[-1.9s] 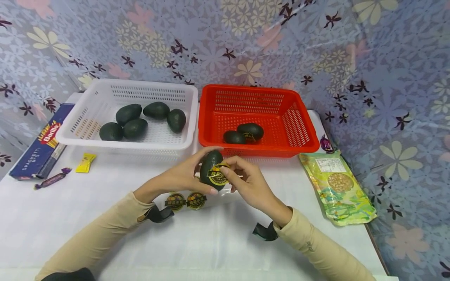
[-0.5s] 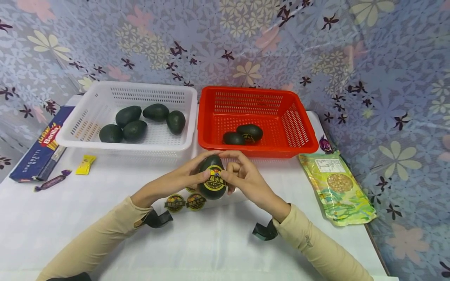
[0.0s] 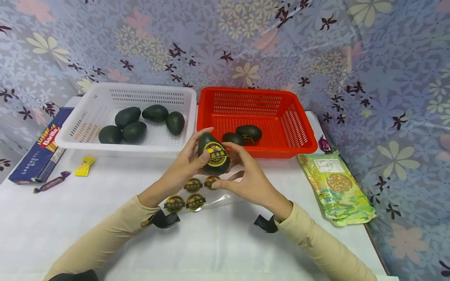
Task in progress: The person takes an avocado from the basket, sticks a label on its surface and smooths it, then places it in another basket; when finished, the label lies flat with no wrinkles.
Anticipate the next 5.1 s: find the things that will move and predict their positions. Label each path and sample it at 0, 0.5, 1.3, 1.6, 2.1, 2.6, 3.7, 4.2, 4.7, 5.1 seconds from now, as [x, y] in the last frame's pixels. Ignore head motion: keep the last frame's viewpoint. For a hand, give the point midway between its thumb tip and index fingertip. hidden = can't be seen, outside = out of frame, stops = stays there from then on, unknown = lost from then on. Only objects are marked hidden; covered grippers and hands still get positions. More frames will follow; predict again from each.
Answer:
dark green avocado: [214, 154] [221, 151] [274, 107] [275, 106] [271, 118] [270, 129] [273, 128] stops
dark green avocado: [175, 123] [175, 123] [175, 123] [175, 123] [175, 123] [175, 125] [170, 126] [165, 124] [168, 136] [179, 160]
round black and yellow sticker: [216, 155] [226, 153] [274, 105] [275, 103] [269, 114] [270, 125] [273, 122] [274, 120] stops
left hand: [217, 140] [224, 140] [183, 81] [178, 80] [184, 109] [189, 126] [184, 125] [180, 122] [183, 141] [194, 169]
right hand: [224, 163] [225, 155] [277, 109] [278, 108] [274, 118] [274, 129] [277, 122] [268, 119] [244, 141] [227, 179]

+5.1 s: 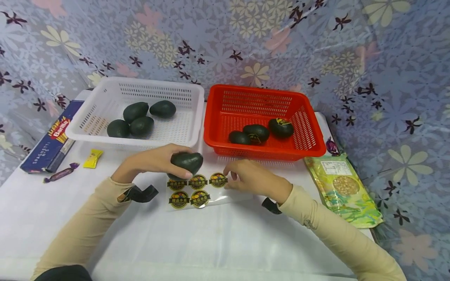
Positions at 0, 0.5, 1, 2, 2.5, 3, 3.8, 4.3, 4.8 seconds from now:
dark green avocado: [185, 165] [192, 182] [191, 182] [192, 183] [194, 186] [193, 185] [191, 165] [197, 158] [202, 158]
round black and yellow sticker: [218, 180] [218, 180] [217, 180] [217, 181] [217, 182] [219, 184] [223, 178] [216, 164] [211, 160]
left hand: [200, 169] [203, 191] [203, 191] [203, 191] [206, 193] [207, 191] [209, 161] [213, 158] [217, 158]
right hand: [231, 181] [222, 183] [222, 183] [221, 181] [221, 181] [225, 183] [227, 175] [217, 158] [212, 152]

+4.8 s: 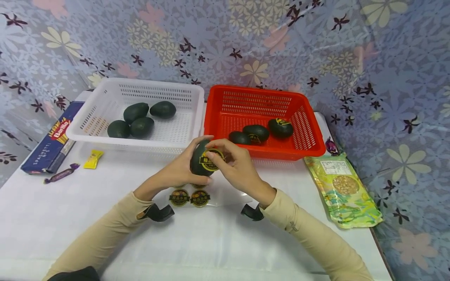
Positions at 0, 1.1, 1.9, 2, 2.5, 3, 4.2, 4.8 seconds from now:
dark green avocado: [203, 158] [204, 158] [207, 153] [207, 153] [208, 153] [210, 140] [269, 114] [283, 125]
round black and yellow sticker: [212, 160] [210, 160] [209, 157] [210, 156] [209, 155] [215, 141] [269, 110] [279, 123]
left hand: [218, 158] [219, 154] [222, 144] [221, 144] [221, 143] [221, 131] [192, 84] [164, 65]
right hand: [213, 153] [208, 154] [220, 142] [221, 141] [227, 139] [223, 146] [273, 116] [288, 128]

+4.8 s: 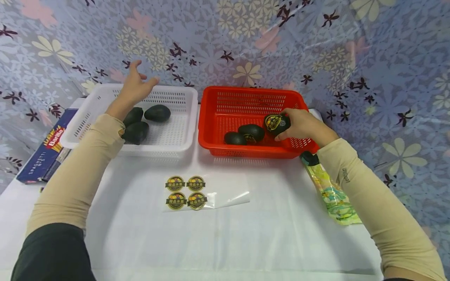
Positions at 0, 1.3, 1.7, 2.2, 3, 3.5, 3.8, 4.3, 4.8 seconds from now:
dark green avocado: [277, 124] [275, 140] stops
dark green avocado: [137, 132] [137, 134] [141, 133] [152, 126] [174, 160] [179, 186] stops
round black and yellow sticker: [274, 122] [274, 140] stops
left hand: [155, 69] [158, 137] [161, 133] [168, 124] [187, 166] [189, 193] stops
right hand: [282, 126] [286, 140] [282, 137] [254, 142] [206, 194] [200, 197] [201, 199] stops

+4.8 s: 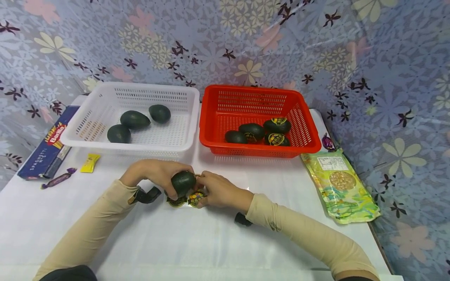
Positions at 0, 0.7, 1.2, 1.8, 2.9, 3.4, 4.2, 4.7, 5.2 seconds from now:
dark green avocado: [183, 183] [183, 183] [182, 182] [181, 181] [197, 166] [205, 156] [209, 155] [207, 162] [207, 154]
round black and yellow sticker: [197, 198] [196, 199] [197, 199] [200, 200] [216, 160] [220, 155] [218, 158] [212, 164] [211, 159]
left hand: [190, 190] [190, 191] [190, 190] [189, 189] [213, 161] [219, 158] [223, 158] [225, 156] [223, 148]
right hand: [202, 198] [203, 200] [202, 198] [205, 203] [221, 156] [224, 150] [221, 152] [218, 156] [222, 151]

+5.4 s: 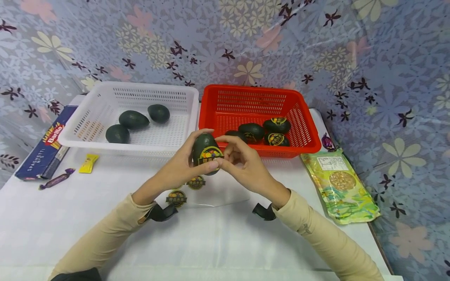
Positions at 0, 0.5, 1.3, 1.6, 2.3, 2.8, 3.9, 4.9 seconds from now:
dark green avocado: [207, 154] [207, 156] [209, 142] [216, 139] [246, 94] [258, 95] [251, 120] [251, 113]
dark green avocado: [134, 119] [134, 119] [134, 119] [134, 119] [134, 119] [134, 119] [136, 123] [152, 135]
round black and yellow sticker: [211, 158] [211, 163] [214, 145] [224, 143] [249, 94] [258, 95] [251, 118] [252, 105]
left hand: [223, 148] [222, 147] [216, 135] [225, 132] [182, 76] [145, 75] [150, 124] [172, 138]
right hand: [222, 153] [221, 153] [220, 147] [222, 145] [249, 97] [265, 96] [263, 116] [229, 147]

